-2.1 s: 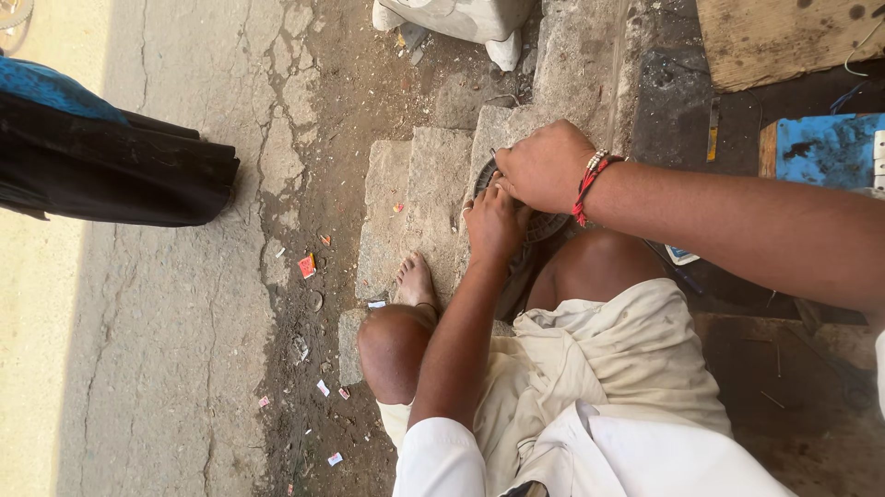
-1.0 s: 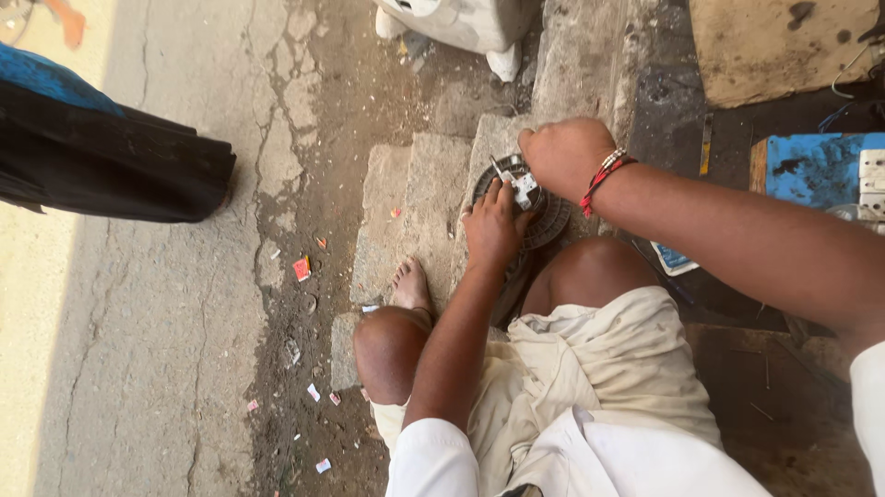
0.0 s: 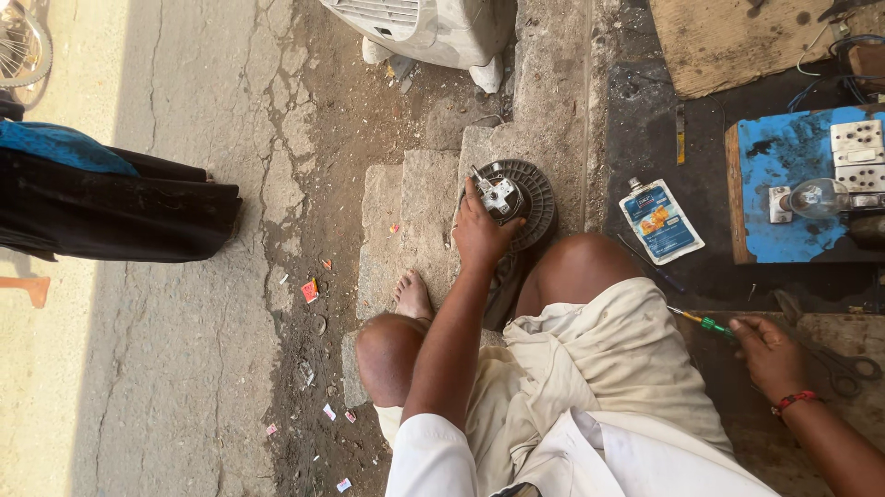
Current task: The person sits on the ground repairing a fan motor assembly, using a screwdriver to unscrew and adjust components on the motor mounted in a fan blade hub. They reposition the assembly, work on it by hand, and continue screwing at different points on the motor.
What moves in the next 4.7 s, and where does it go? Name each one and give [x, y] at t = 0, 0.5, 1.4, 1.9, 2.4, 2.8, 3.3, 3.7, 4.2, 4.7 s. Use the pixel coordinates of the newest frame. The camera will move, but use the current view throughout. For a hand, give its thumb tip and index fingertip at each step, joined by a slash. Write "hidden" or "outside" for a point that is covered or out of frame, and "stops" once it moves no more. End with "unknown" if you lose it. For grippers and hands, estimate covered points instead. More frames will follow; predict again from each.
small metal fan motor: [499, 197] [502, 208] [511, 213] [511, 212] stops
green-handled screwdriver: [709, 324] [698, 260] [534, 192] [530, 192] [518, 194] [517, 190] [515, 200] [514, 200] [517, 198] [518, 194]
left hand: [522, 225]/[462, 180] [525, 236]/[479, 184] [522, 238]/[495, 200] stops
right hand: [732, 320]/[730, 320] [720, 275]/[724, 264] [540, 194]/[539, 178] [537, 192]/[536, 175] [516, 198]/[525, 175] [513, 194]/[529, 172] [527, 192]/[519, 183] [515, 202]/[525, 174] [513, 194]/[530, 175] [517, 184]/[528, 172]

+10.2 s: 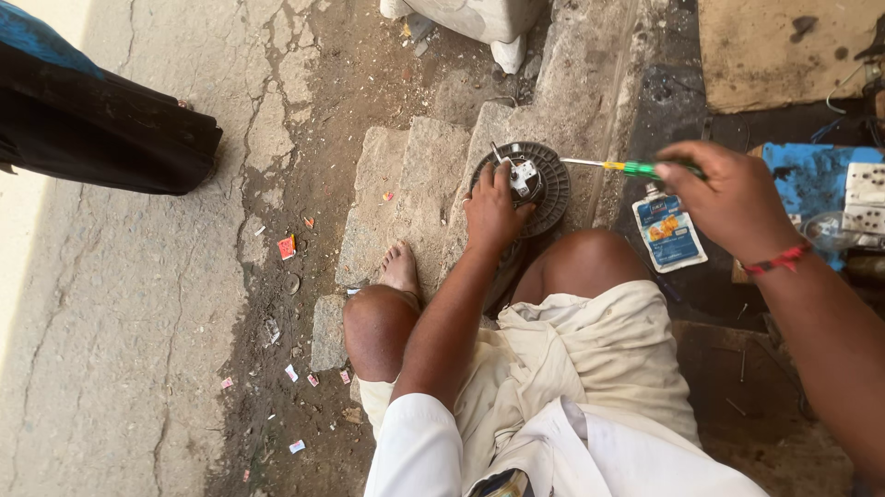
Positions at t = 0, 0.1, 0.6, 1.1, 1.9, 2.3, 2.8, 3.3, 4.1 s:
small metal fan motor: [520, 179] [517, 179] [511, 185] [498, 182] [480, 176] [497, 184] [501, 185] [511, 174] [530, 170]
green-handled screwdriver: [633, 167] [674, 204] [682, 345] [670, 346] [667, 347] [667, 348] [671, 345] [734, 260] [571, 155]
left hand: [531, 209]/[502, 160] [531, 213]/[491, 155] [527, 212]/[487, 151] [512, 208]/[469, 152] [498, 196]/[451, 143] [509, 208]/[476, 148] [517, 210]/[474, 149] [520, 206]/[484, 148] [536, 201]/[509, 149]
right hand: [663, 172]/[660, 161] [713, 217]/[705, 207] [704, 354]/[696, 345] [691, 358]/[686, 353] [689, 360]/[684, 354] [690, 363]/[685, 358] [692, 357]/[688, 351] [755, 275]/[764, 269] [572, 152]/[581, 135]

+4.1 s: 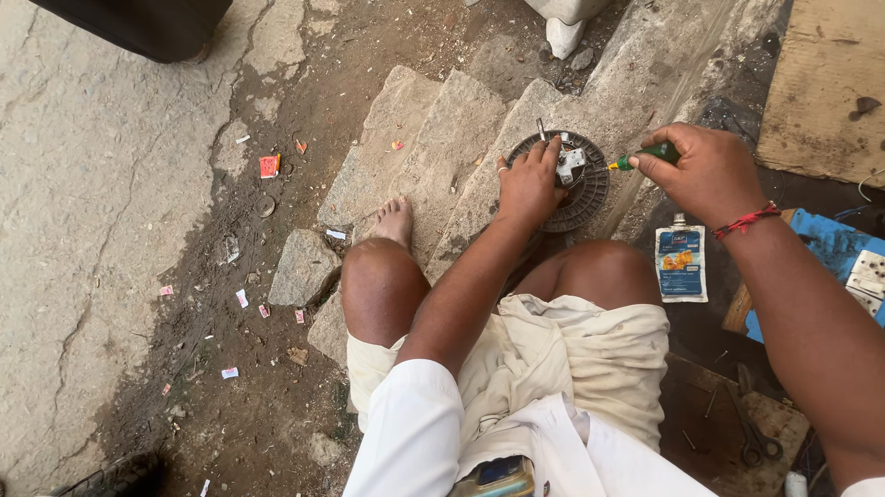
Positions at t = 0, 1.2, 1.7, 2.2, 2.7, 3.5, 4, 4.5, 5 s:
green-handled screwdriver: [629, 163] [609, 155] [607, 151] [604, 156] [601, 158] [592, 157] [595, 155] stops
right hand: [634, 161]/[646, 146] [603, 141]/[632, 137] [606, 141]/[623, 128] [604, 142]/[633, 133] [610, 146]/[639, 135] [598, 154]/[589, 133] [593, 150]/[603, 132] [596, 144]/[620, 128] [602, 144]/[634, 128]

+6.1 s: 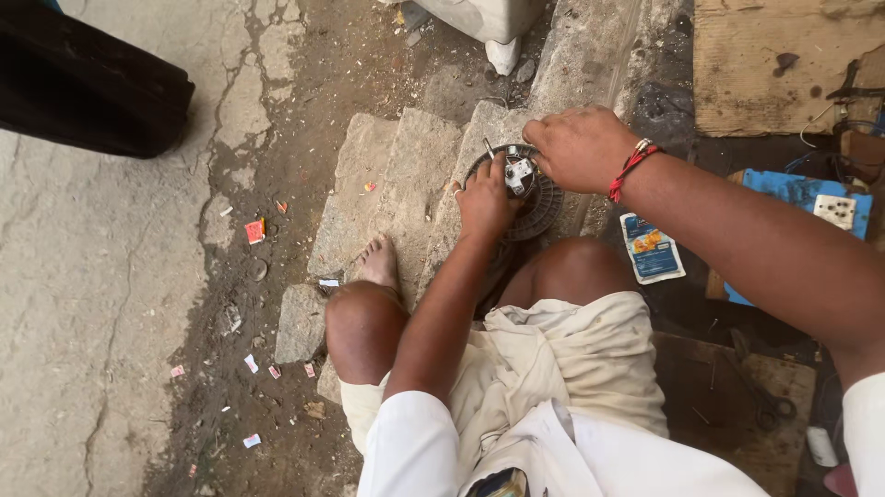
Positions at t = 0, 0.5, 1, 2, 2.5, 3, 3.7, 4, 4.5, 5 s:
right hand: [539, 157]/[548, 140] [530, 163]/[529, 142] [529, 160]/[530, 140] [531, 152]/[553, 135] [532, 153]/[555, 138] [534, 149]/[551, 133] [535, 160]/[537, 136] [533, 157]/[545, 143] [537, 160]/[540, 139] [543, 162]/[547, 141]

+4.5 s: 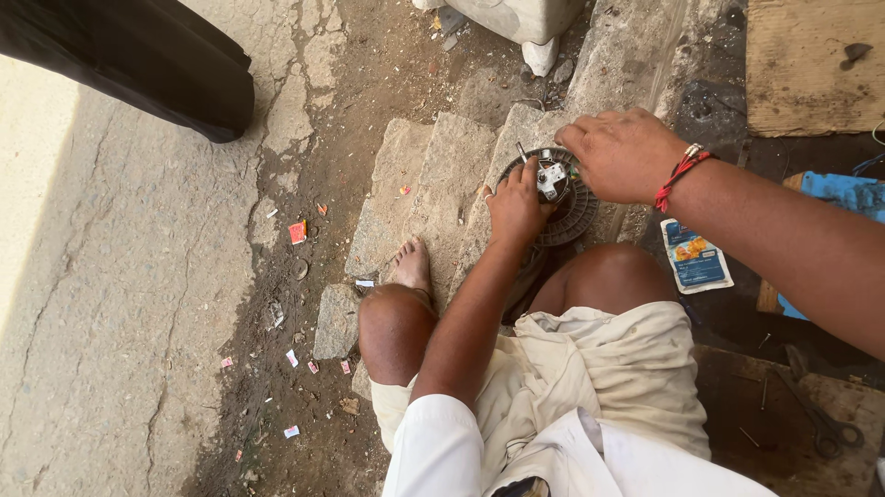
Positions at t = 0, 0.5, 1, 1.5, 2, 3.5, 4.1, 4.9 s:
right hand: [571, 165]/[575, 143] [578, 166]/[582, 144] [568, 165]/[588, 147] [575, 162]/[598, 147] [567, 160]/[588, 148] [570, 162]/[575, 137] [569, 158]/[589, 146] [575, 154]/[595, 145]

